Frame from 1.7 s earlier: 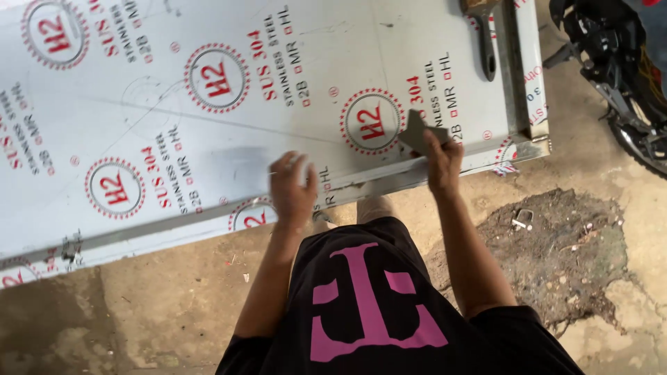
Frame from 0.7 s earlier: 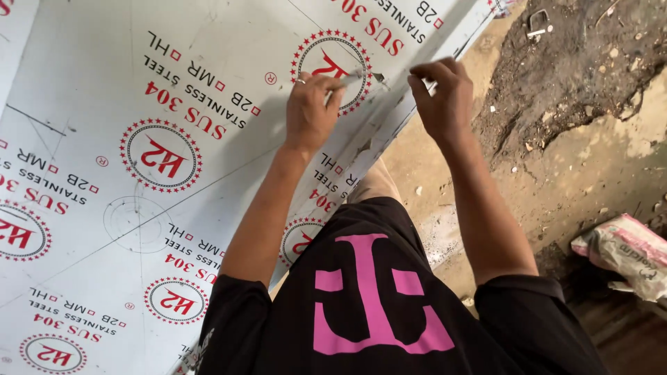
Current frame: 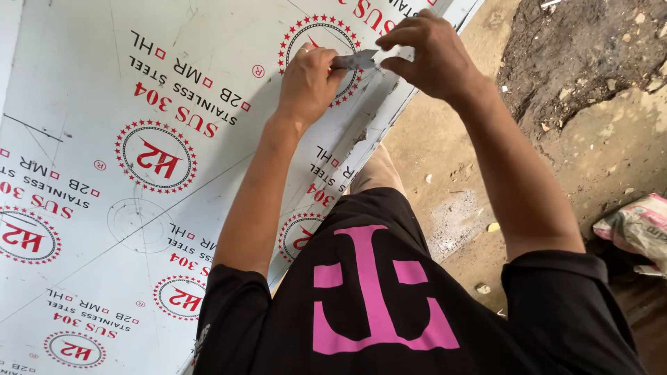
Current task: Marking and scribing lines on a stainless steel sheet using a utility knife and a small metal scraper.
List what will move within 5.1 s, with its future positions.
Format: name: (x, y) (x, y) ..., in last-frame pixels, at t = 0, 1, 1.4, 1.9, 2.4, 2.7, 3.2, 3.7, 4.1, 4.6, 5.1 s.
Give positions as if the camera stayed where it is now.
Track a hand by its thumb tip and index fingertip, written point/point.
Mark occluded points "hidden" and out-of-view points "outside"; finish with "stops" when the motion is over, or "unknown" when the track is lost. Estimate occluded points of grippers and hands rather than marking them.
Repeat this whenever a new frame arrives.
small thin gray scraper piece: (355, 60) (358, 65) (358, 68) (357, 70) (355, 69) (341, 55) (334, 53) (331, 60) (332, 59) (335, 60) (345, 63)
left hand: (341, 69)/(335, 69) (342, 68)/(341, 64) (339, 69)/(339, 64) (336, 68)/(337, 66) (337, 68)/(336, 65) (340, 68)/(332, 71) (337, 69)/(330, 76) (335, 74)/(331, 81) (335, 74)/(331, 81) (336, 75)/(330, 81) (337, 73)/(331, 72)
right hand: (386, 58)/(383, 44) (374, 73)/(372, 65) (372, 79)/(372, 71) (369, 82)/(369, 74) (369, 79)/(368, 72) (362, 44)/(362, 45) (348, 42)/(349, 34) (346, 41)/(354, 43) (350, 39)/(358, 44) (351, 40)/(358, 48) (366, 55)/(354, 50)

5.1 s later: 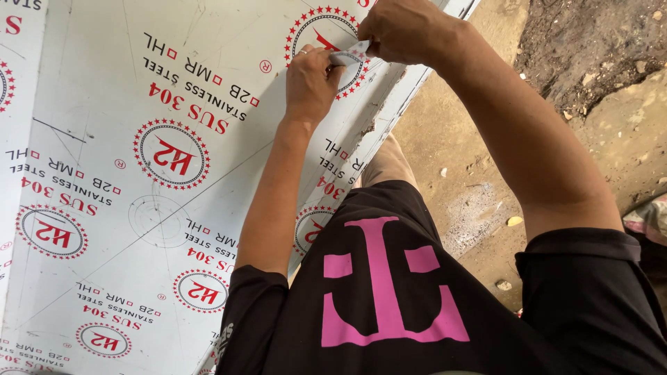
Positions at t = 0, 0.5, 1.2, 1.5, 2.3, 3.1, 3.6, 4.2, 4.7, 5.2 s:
small thin gray scraper piece: (349, 54) (357, 59) (357, 60) (356, 60) (344, 52) (333, 54) (333, 51) (332, 59) (339, 69) (350, 71)
right hand: (370, 46)/(358, 41) (370, 62)/(370, 59) (374, 66)/(374, 62) (373, 67)/(372, 63) (371, 49)/(365, 42) (399, 106)/(403, 101) (389, 114)/(393, 105) (398, 85)/(401, 81) (396, 36)/(397, 35) (396, 57)/(397, 55)

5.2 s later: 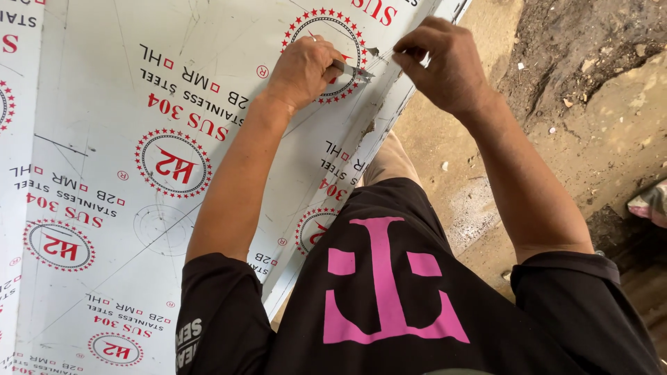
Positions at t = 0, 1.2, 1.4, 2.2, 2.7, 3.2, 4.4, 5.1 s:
small thin gray scraper piece: (351, 71) (343, 58) (337, 58) (358, 65) (353, 59) (330, 57) (332, 62) (294, 120)
left hand: (336, 71)/(337, 67) (337, 67)/(335, 65) (335, 67)/(335, 70) (340, 66)/(336, 64) (342, 64)/(339, 65) (331, 65)/(333, 68) (333, 67)/(333, 63) (317, 135)/(315, 122)
right hand: (398, 55)/(399, 53) (354, 36)/(370, 41) (345, 35)/(350, 37) (375, 71)/(377, 76) (369, 56)/(374, 60) (340, 38)/(346, 35) (340, 42)/(345, 38) (332, 114)/(333, 110)

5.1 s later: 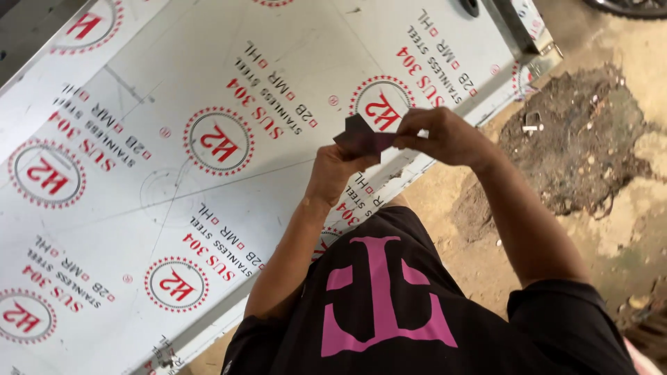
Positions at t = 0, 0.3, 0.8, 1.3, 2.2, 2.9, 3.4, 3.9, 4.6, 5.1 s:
small thin gray scraper piece: (362, 139) (345, 133) (297, 94) (294, 95) (381, 20) (434, 47) outside outside outside outside
left hand: (373, 157)/(374, 147) (357, 143)/(354, 138) (313, 99)/(313, 108) (310, 100)/(311, 107) (357, 22)/(354, 7) (418, 35)/(417, 43) (407, 24)/(385, 25) (409, 17)/(386, 16) (414, 17)/(395, 19) (393, 6)/(382, 22)
right hand: (397, 145)/(397, 142) (383, 119)/(388, 116) (435, 64)/(407, 70) (454, 60)/(457, 38) (384, 1)/(374, 10) (434, 24)/(432, 39) outside outside outside outside

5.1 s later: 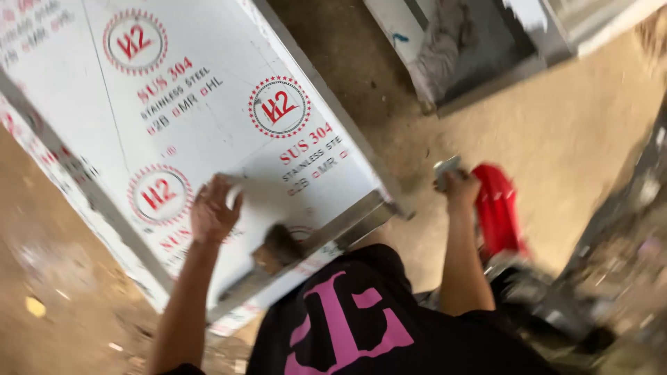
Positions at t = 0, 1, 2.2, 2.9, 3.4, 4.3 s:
small thin gray scraper piece: (447, 172) (430, 5) (229, 87) (275, 115) (281, 121) (279, 127)
left hand: (239, 191)/(229, 182) (380, 135)/(357, 136) (299, 129)/(301, 137) unknown
right hand: (449, 171)/(450, 169) (431, 1)/(431, 1) (232, 79)/(230, 87) (274, 109)/(273, 113) (279, 114)/(279, 117) (277, 119)/(273, 120)

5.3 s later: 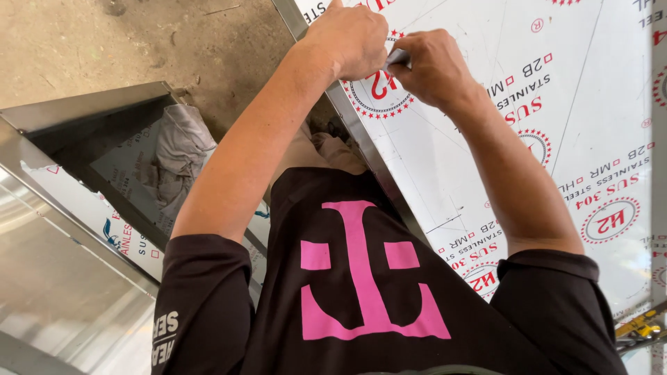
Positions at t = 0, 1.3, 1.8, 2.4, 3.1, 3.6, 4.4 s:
small thin gray scraper piece: (396, 58) hidden (386, 49) (401, 50) stops
left hand: (372, 48)/(365, 51) (357, 72)/(363, 72) (358, 58)/(360, 54) (367, 16)/(372, 12) (373, 26)/(380, 23) (374, 30)/(377, 34) (371, 31)/(374, 34)
right hand: (391, 65)/(393, 62) (402, 65)/(388, 75) (397, 68)/(393, 74) (404, 58)/(406, 64) stops

